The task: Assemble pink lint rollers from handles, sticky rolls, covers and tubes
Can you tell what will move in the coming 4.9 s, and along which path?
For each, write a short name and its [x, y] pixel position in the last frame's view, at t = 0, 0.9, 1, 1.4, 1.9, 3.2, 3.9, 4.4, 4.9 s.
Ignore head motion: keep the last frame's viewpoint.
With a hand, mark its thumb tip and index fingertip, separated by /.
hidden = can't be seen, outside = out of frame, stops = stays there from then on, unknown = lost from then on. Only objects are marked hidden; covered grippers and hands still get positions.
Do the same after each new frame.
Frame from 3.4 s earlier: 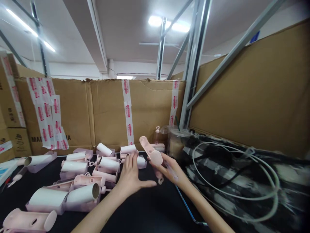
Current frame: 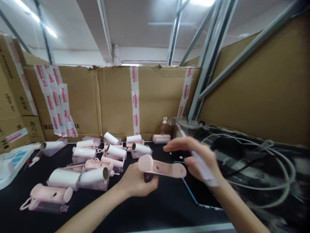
clear-handled screwdriver: [200, 162] [178, 168] [179, 168] [176, 170] [171, 171] [165, 162] [140, 164] [164, 147] [167, 144]
pink roller holder: hidden [150, 173] [150, 176] [147, 180] [146, 177] [143, 154] [132, 158] [151, 156] [151, 156]
clear tube handle with heart loop: hidden hidden hidden hidden hidden [128, 165] [141, 190] [141, 163] [142, 158]
right hand: [189, 166]/[171, 144] [165, 157]/[166, 178] [165, 157]/[167, 179] [161, 160]/[164, 181] [159, 161]/[165, 179] [151, 153]/[152, 163] [135, 167]/[138, 161] [158, 145]/[156, 142] [162, 132]/[164, 131]

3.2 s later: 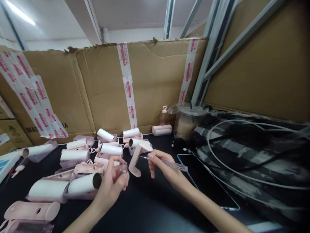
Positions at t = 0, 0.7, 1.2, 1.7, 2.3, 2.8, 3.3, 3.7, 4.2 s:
clear-handled screwdriver: [167, 164] [138, 163] [165, 140] [169, 138] [175, 133] [178, 149] [150, 191] [171, 204] [158, 203]
pink roller holder: [138, 157] [128, 159] [150, 154] stops
clear tube handle with heart loop: [121, 170] [141, 199] [139, 164] [140, 156] [135, 160] stops
pink roller holder: [162, 129] [162, 129] [162, 129] [160, 128] [149, 142] [147, 149] [119, 190] [124, 206] [122, 203]
clear tube handle with heart loop: [164, 116] [164, 116] [164, 116] [164, 115] [172, 111] [181, 132] [145, 214] [146, 218] [142, 207]
clear purple roller cover: [162, 133] [162, 133] [161, 133] [161, 132] [153, 151] [141, 172] [136, 173] stops
white sticky roll: hidden hidden hidden hidden hidden [150, 157] [112, 185] [117, 198] [116, 197]
left hand: [129, 169]/[127, 164] [143, 202]/[153, 189] [145, 165]/[151, 161] [146, 158]/[148, 150] [153, 166]/[138, 144] [133, 178]/[127, 159] [120, 158]/[126, 163] [127, 170]/[131, 175] [121, 168]/[124, 173]
right hand: [148, 153]/[151, 164] [132, 168]/[136, 160] [158, 139]/[155, 136] [162, 123]/[164, 121] [156, 125]/[161, 129] [160, 138]/[163, 145] [139, 195]/[133, 188] [153, 196]/[160, 215] [136, 189]/[144, 204]

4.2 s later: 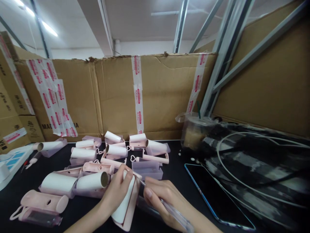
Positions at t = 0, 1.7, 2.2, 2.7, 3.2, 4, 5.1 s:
clear-handled screwdriver: [167, 206] [182, 189] [183, 188] [169, 170] [121, 216] [173, 211] [169, 187]
pink roller holder: [131, 203] [156, 177] [140, 205] [140, 205] [140, 205] [140, 205] [155, 184]
clear tube handle with heart loop: [150, 210] hidden [160, 197] [160, 197] [160, 197] [155, 198] [125, 181]
white sticky roll: [123, 197] [102, 168] [123, 178] [137, 155] [107, 143] [147, 168] [140, 173]
round pink end cap: hidden hidden [135, 177] [113, 210] [111, 208] hidden hidden
left hand: [130, 170]/[131, 175] [94, 147]/[100, 145] [136, 182]/[134, 169] [150, 158]/[139, 143] [100, 139]/[94, 129] [151, 165]/[157, 151] [140, 177]/[140, 176]
right hand: [145, 191]/[152, 206] [158, 186]/[163, 185] [159, 169]/[153, 178] [152, 163]/[151, 153] [115, 220]/[112, 211] [154, 197]/[153, 187] [146, 180]/[149, 177]

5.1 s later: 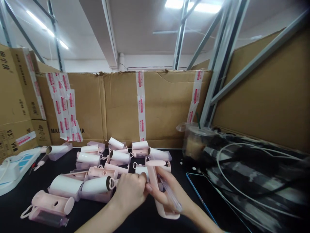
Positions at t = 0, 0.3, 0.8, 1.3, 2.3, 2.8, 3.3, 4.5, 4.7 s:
clear-handled screwdriver: [170, 192] [175, 199] [164, 199] [177, 205] outside [205, 181] [156, 197] [171, 178] [171, 178]
pink roller holder: [157, 188] [162, 191] [155, 185] [165, 193] [176, 231] [193, 172] [142, 188] [149, 182] [149, 182]
clear tube handle with heart loop: [128, 186] [131, 191] [131, 188] [135, 190] [151, 212] [164, 231] [141, 215] [150, 190] [149, 190]
blue-edged smartphone: [215, 204] [215, 204] [215, 204] [215, 204] [215, 204] [215, 204] [215, 204] [208, 197] [207, 196]
left hand: [143, 182]/[143, 181] [152, 194]/[153, 192] [145, 187]/[147, 189] [153, 194]/[155, 196] outside/[153, 230] outside/[171, 217] [142, 222]/[154, 214] [150, 197]/[155, 191] [150, 198]/[153, 190]
right hand: [149, 184]/[151, 182] [156, 195]/[152, 184] [148, 187]/[150, 185] [157, 195]/[159, 194] outside [177, 169]/[188, 167] [144, 193]/[145, 182] unknown

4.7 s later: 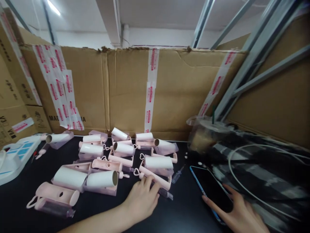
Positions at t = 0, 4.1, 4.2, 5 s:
blue-edged smartphone: [213, 193] [222, 200] [220, 199] [226, 201]
pink roller holder: [57, 194] [57, 194] [57, 194] [66, 194]
clear tube handle with heart loop: [52, 208] [52, 208] [52, 208] [62, 208]
left hand: [156, 194]/[159, 186] [155, 194]/[162, 183] [156, 195]/[164, 181] [69, 202]/[63, 174]
right hand: [205, 194]/[219, 182] [218, 205]/[229, 188] [214, 202]/[222, 186] [148, 176]/[143, 163]

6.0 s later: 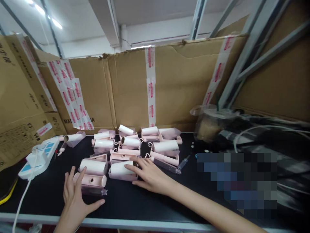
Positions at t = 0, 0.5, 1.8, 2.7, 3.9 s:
pink roller holder: [91, 181] [103, 182] [160, 152] [156, 156] [167, 168]
clear tube handle with heart loop: [92, 191] [106, 204] [135, 155] [139, 170] [150, 183]
white sticky roll: [123, 169] [129, 165] stops
clear purple roller cover: [123, 177] [134, 173] stops
left hand: [98, 192]/[83, 168] [110, 203]/[103, 177] [137, 157]/[138, 149] [143, 171]/[147, 160] [133, 175]/[134, 159]
right hand: [135, 182]/[125, 166] [131, 189]/[123, 178] [160, 154]/[155, 143] [158, 168]/[150, 153] [164, 166]/[167, 171]

